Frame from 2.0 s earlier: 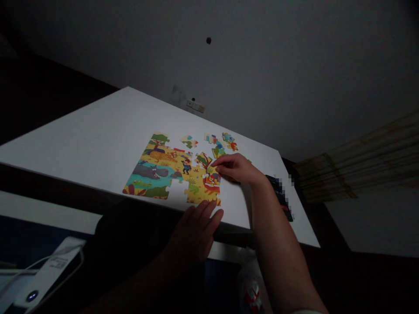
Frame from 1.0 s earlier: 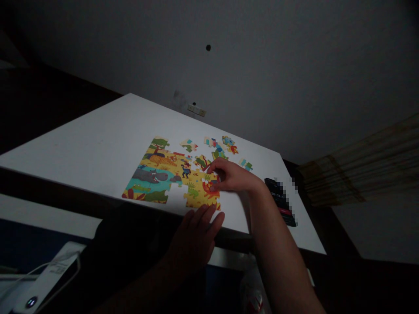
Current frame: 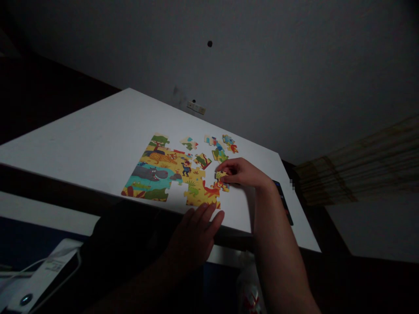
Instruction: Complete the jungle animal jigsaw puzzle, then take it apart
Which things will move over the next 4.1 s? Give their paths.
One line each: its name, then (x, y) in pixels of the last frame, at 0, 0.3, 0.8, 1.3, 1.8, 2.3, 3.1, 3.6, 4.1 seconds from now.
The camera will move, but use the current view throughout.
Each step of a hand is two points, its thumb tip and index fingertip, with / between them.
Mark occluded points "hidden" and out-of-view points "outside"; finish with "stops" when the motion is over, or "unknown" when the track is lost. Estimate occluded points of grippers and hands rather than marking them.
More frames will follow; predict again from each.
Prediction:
right hand: (219, 182)/(216, 175) (218, 181)/(217, 177) (220, 181)/(220, 178) (220, 180)/(219, 177) (224, 179)/(223, 177) (222, 182)/(223, 180) (232, 153)/(230, 148) (233, 157)/(232, 153) (231, 159)/(230, 150)

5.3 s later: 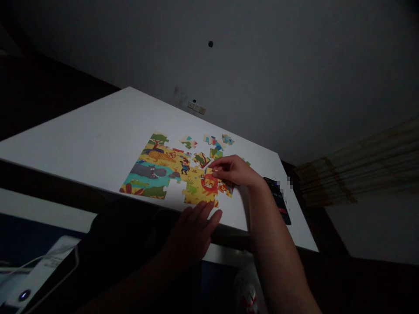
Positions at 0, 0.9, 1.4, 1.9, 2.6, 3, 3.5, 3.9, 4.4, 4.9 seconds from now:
lioness puzzle piece: (225, 188) (225, 188) (225, 183) (223, 181) (220, 180) stops
yellow corner puzzle piece: (235, 176) (235, 176) hidden hidden (235, 179) (233, 177) (235, 179) (218, 192) (214, 195) (210, 196)
left hand: (207, 228)/(219, 213) (209, 230)/(220, 214) (218, 209)/(218, 193) (217, 209)/(217, 192) (220, 207)/(221, 187) (210, 208)/(214, 190) (216, 207)/(214, 185) (213, 203)/(212, 180) stops
right hand: (210, 177)/(207, 171) (224, 156)/(222, 157) (225, 194)/(223, 178) (221, 185)/(218, 175) (234, 167)/(228, 167) (232, 186)/(230, 173) (235, 182)/(233, 174) (220, 192)/(218, 188) (222, 194)/(217, 190) (220, 194)/(214, 189)

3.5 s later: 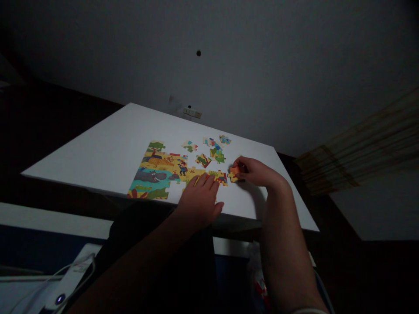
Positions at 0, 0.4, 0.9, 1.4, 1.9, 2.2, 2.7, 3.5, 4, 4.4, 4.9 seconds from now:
yellow corner puzzle piece: (234, 174) (220, 188) (217, 191) (214, 192) (214, 192) (214, 193) (217, 192) (226, 194) stops
left hand: (220, 202)/(217, 183) (217, 198)/(214, 178) (217, 197)/(214, 178) (217, 197)/(214, 179) (217, 197)/(215, 179) (217, 197)/(215, 179) (217, 196)/(217, 179) (219, 196)/(219, 179) (220, 199)/(219, 181) (221, 199)/(220, 181) (217, 205)/(216, 203)
right hand: (235, 178)/(233, 171) (223, 188)/(220, 185) (225, 189)/(220, 186) (223, 190)/(217, 186) (221, 192)/(216, 188) (221, 191)/(216, 186) (227, 187)/(220, 184) (236, 161)/(240, 155) (235, 162)/(240, 157) (222, 161)/(222, 156) (199, 160)/(201, 156)

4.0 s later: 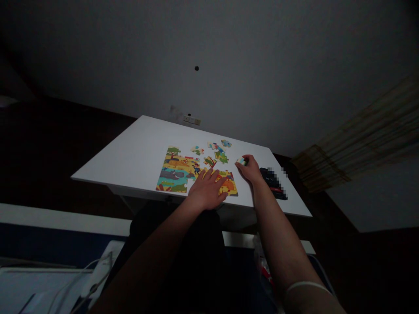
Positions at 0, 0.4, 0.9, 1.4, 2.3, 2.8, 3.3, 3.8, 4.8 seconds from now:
cream puzzle piece with green treetop: (198, 150) (198, 150) (198, 150) (198, 150) (198, 150) (198, 150) (198, 150) (197, 151) (187, 150)
brown tree branch puzzle piece: (210, 162) (210, 162) (208, 159) (209, 159) (215, 156) (214, 156) hidden hidden hidden
left hand: (227, 192)/(225, 178) (229, 192)/(226, 178) (225, 197)/(224, 196) (232, 212)/(237, 199) (234, 214)/(237, 200) (236, 215)/(238, 200) (237, 213)/(237, 199) (237, 217)/(235, 206) (237, 224)/(243, 210)
right hand: (236, 162)/(241, 157) (225, 161)/(225, 157) (206, 162)/(207, 158) (207, 162)/(202, 155) (213, 159)/(212, 151) (212, 163)/(208, 154) (206, 155)/(204, 153) (197, 154)/(196, 152) (188, 148)/(189, 146)

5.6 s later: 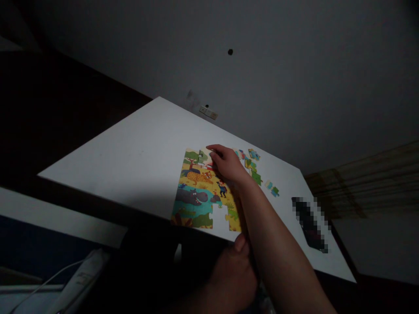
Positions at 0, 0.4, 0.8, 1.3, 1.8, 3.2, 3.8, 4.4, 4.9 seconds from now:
pink and teal puzzle piece: (240, 154) (240, 154) (240, 154) (240, 154) (236, 154) (214, 163) (211, 164) (209, 167) (209, 167)
left hand: (259, 270)/(260, 258) (260, 271)/(259, 260) (259, 269)/(264, 252) (250, 270)/(267, 260) (224, 173)/(225, 163) (213, 147)/(214, 144) (213, 147)/(214, 143) (221, 147)/(217, 147) (222, 155)/(221, 152)
right hand: (209, 153)/(204, 149) (209, 154)/(206, 152) (207, 160)/(202, 155) (209, 156)/(205, 153) (237, 158)/(234, 152) (220, 160)/(215, 155) (218, 162)/(213, 157) (252, 153)/(246, 148) (240, 160)/(241, 157)

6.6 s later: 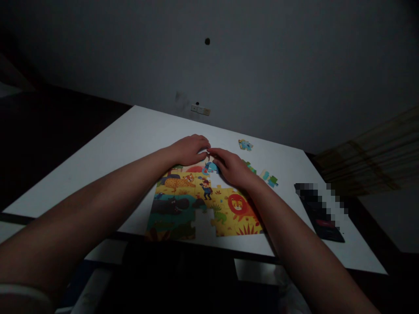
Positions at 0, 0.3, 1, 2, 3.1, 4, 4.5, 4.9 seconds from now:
light blue and yellow puzzle piece: (245, 145) (245, 145) (245, 145) (245, 145) (243, 147) (243, 148) (231, 150) (223, 156)
right hand: (213, 160)/(205, 154) (215, 159)/(210, 153) (215, 159)/(210, 159) (234, 160)/(234, 156) (241, 152)/(241, 144) (243, 146)/(243, 142) (231, 147)/(232, 142) (222, 152)/(226, 152)

